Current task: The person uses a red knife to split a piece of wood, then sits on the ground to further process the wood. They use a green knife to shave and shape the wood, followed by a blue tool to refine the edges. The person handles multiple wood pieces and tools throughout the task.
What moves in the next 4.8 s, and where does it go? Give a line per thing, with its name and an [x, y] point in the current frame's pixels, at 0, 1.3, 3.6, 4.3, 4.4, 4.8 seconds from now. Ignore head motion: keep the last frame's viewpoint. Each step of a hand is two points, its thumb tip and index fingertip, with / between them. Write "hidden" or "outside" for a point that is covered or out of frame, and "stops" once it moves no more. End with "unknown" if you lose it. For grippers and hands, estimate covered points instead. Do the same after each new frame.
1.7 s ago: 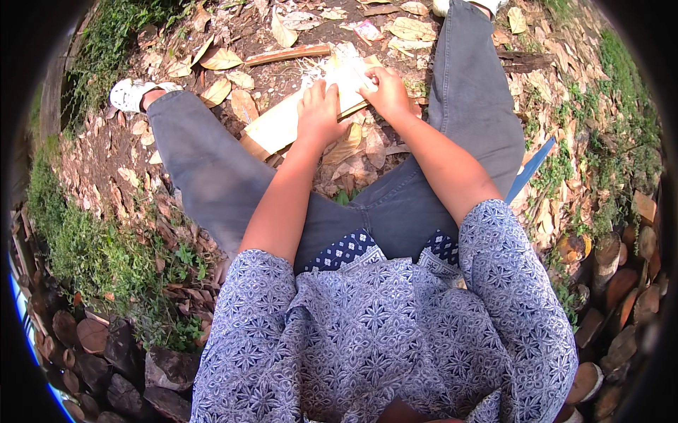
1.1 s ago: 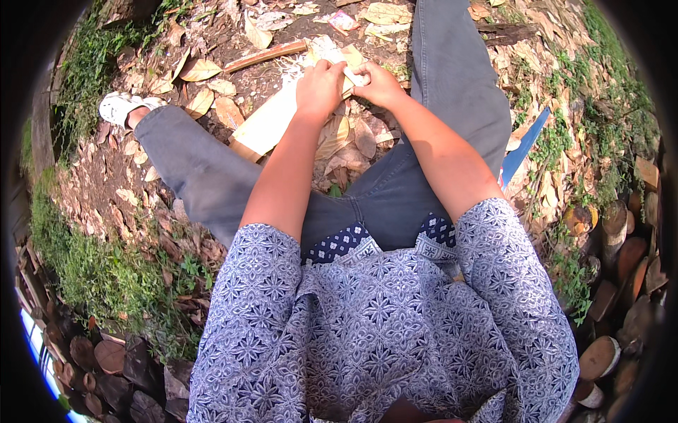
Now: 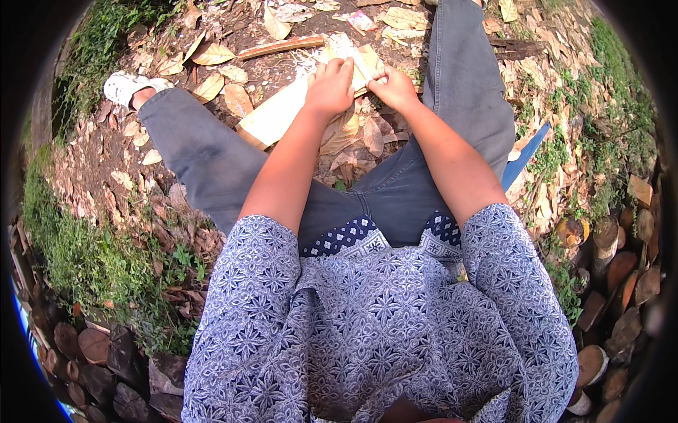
short pale wood strip: hidden hidden [186, 208] [304, 97] [272, 80] [314, 58]
short pale wood strip: hidden hidden hidden [324, 88] [351, 89] [362, 93]
thin pale wood stick: [362, 67] [328, 65] stops
left hand: [350, 88]/[351, 62] [300, 81]/[299, 72] [201, 216]/[207, 211] [310, 115]/[317, 108] [293, 98]/[299, 98] [324, 72]/[315, 62]
right hand: [368, 85]/[374, 80] [361, 52]/[355, 43] [438, 46]/[430, 38] [324, 101]/[319, 78] [348, 82]/[348, 72] [362, 84]/[360, 79]

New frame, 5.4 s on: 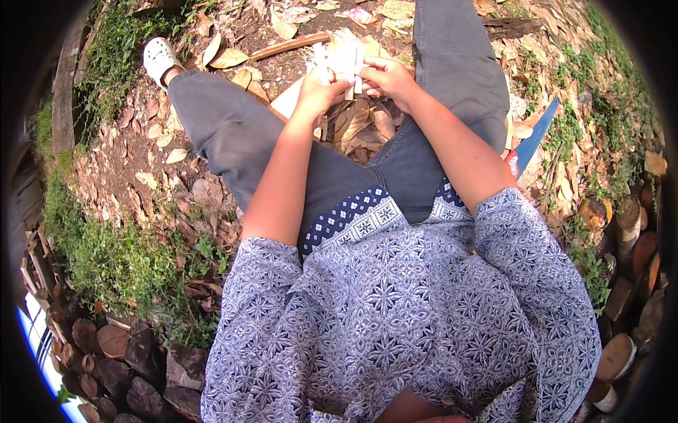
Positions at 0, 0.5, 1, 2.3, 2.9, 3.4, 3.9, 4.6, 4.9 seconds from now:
short pale wood strip: [321, 63] [319, 69] [307, 69] [238, 85] [293, 92] [302, 89] [321, 91] [281, 76] [278, 78]
short pale wood strip: [358, 70] [356, 76] [369, 76] [300, 150] [357, 104] [350, 98] [358, 99] [373, 59] [375, 59]
short pale wood strip: [349, 81] [348, 86] [331, 79] [260, 89] [330, 92] [336, 86] [348, 91] [301, 84] [299, 86]
left hand: [349, 82]/[345, 74] [352, 85]/[346, 79] [327, 87]/[316, 83] [267, 89]/[256, 99] [340, 108]/[323, 97] [345, 101]/[324, 90] [356, 106]/[338, 92] [310, 92]/[300, 83] [307, 93]/[299, 87]
right hand: [358, 70]/[357, 63] [356, 71]/[355, 64] [365, 70]/[365, 70] [308, 161]/[315, 153] [339, 79]/[333, 93] [349, 88]/[337, 79] [357, 90]/[352, 85] [369, 60]/[376, 49] [378, 60]/[381, 55]

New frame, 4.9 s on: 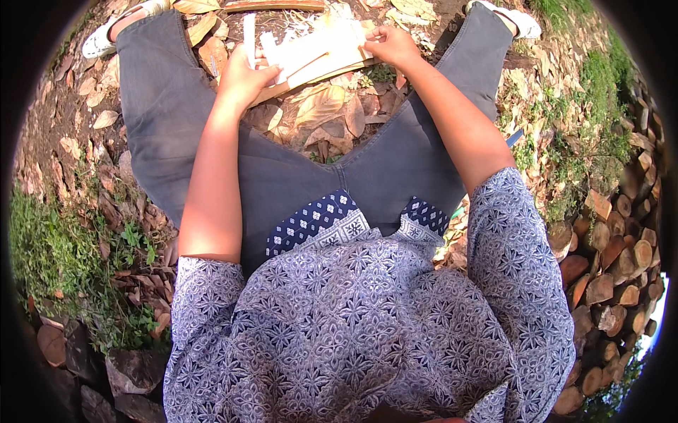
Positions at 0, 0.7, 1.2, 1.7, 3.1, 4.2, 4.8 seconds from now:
short pale wood strip: [250, 40] [251, 45] [252, 45] [249, 49] [247, 47] [294, 46] [291, 37]
short pale wood strip: [361, 44] [361, 42] [361, 41] [360, 41] [337, 39] [398, 43] [395, 45]
short pale wood strip: [271, 54] [269, 59] [270, 60] [268, 64] [263, 60] [310, 55] [301, 50]
left hand: [279, 66]/[270, 56] [282, 70]/[265, 58] [277, 71]/[262, 59] [274, 75]/[259, 64] [270, 74]/[252, 63] [291, 64]/[288, 55] [303, 58]/[287, 56]
right hand: [365, 46]/[370, 41] [363, 45]/[368, 37] [360, 43]/[366, 35] [359, 44]/[363, 36] [329, 52]/[331, 31] [397, 51]/[393, 49] [394, 51]/[391, 50]

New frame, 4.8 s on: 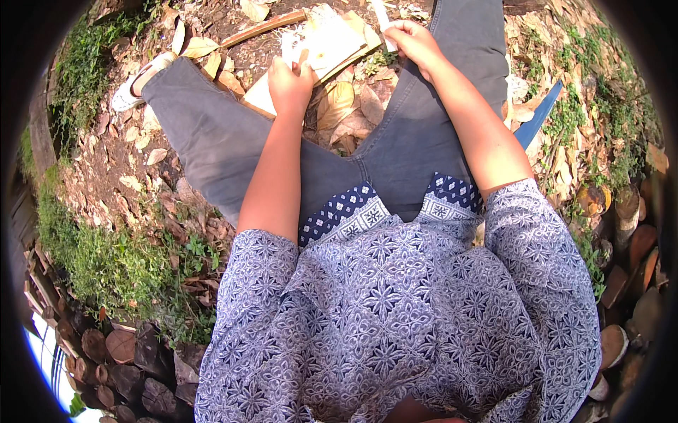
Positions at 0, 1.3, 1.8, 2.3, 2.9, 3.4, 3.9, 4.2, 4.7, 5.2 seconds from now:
short pale wood strip: [288, 51] [300, 56] [297, 56] [295, 56] [286, 54] [282, 53] [312, 26] [312, 22] [300, 43] [290, 52]
short pale wood strip: [383, 25] [356, 16] [356, 24] [366, 19] [365, 13] [368, 14] [374, 24] [363, 29] [350, 42] [342, 47]
short pale wood strip: [302, 59] [314, 61] [310, 58] [304, 61] [298, 60] [294, 62] [326, 42] [322, 44] [313, 62] [304, 64]
left hand: [307, 66]/[292, 68] [307, 68]/[295, 67] [305, 66]/[292, 68] [306, 67]/[293, 68] [307, 65]/[292, 71] [307, 67]/[286, 68] [347, 71]/[315, 47] [335, 73]/[309, 41] [325, 89]/[300, 56] [319, 82]/[288, 52]
right hand: [384, 32]/[384, 31] [359, 34]/[362, 15] [367, 31]/[355, 23] [368, 35]/[373, 23] [362, 35]/[371, 27] [362, 28]/[371, 26] [368, 35]/[373, 35] [359, 42]/[364, 39] [350, 57]/[352, 51] [338, 62]/[343, 52]

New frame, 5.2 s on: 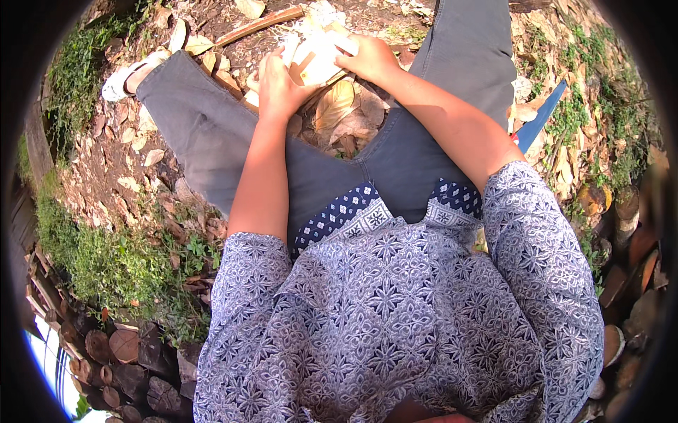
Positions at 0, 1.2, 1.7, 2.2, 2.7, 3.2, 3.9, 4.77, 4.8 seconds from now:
short pale wood strip: [290, 50] [286, 49] [241, 61] [168, 93] [254, 70] stops
short pale wood strip: [343, 43] [370, 21] [529, 59] [523, 74] hidden hidden hidden hidden hidden
left hand: [320, 80]/[288, 49] [310, 65]/[284, 53] [247, 67]/[239, 66] [160, 94]/[164, 82] [244, 71]/[244, 71] [235, 94]/[231, 95] [232, 95]/[228, 95] [218, 88]/[213, 93] [218, 85]/[213, 90]
right hand: [339, 59]/[345, 49] [351, 30]/[358, 29] [528, 50]/[518, 49] [512, 75]/[508, 79] [495, 93]/[494, 96] [502, 105]/[502, 107] [506, 136]/[511, 138] [500, 192]/[499, 195] [497, 195]/[497, 198]

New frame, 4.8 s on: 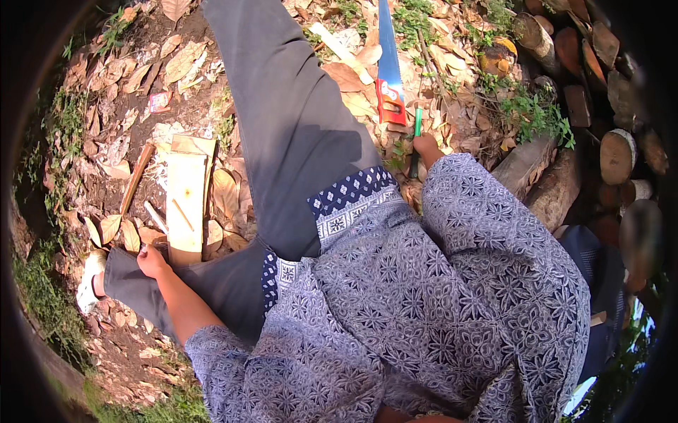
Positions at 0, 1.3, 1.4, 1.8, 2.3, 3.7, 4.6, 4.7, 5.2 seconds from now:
green-handled hammer: [417, 125] [99, 105] [116, 130] [155, 131] [160, 138] [172, 151] [189, 156] [189, 163] [182, 184]
left hand: [148, 243]/[148, 249] [168, 164]/[167, 166] [171, 165]/[168, 167] [170, 168]/[167, 167] [177, 170]/[173, 169] [182, 167]/[181, 163] stops
right hand: [413, 134]/[417, 136] [211, 3]/[191, 21] [190, 58]/[182, 68] [193, 111]/[196, 116] [187, 120]/[197, 123] [194, 140]/[200, 143] [208, 152]/[214, 149] [211, 157]/[216, 153] [211, 168]/[215, 162]

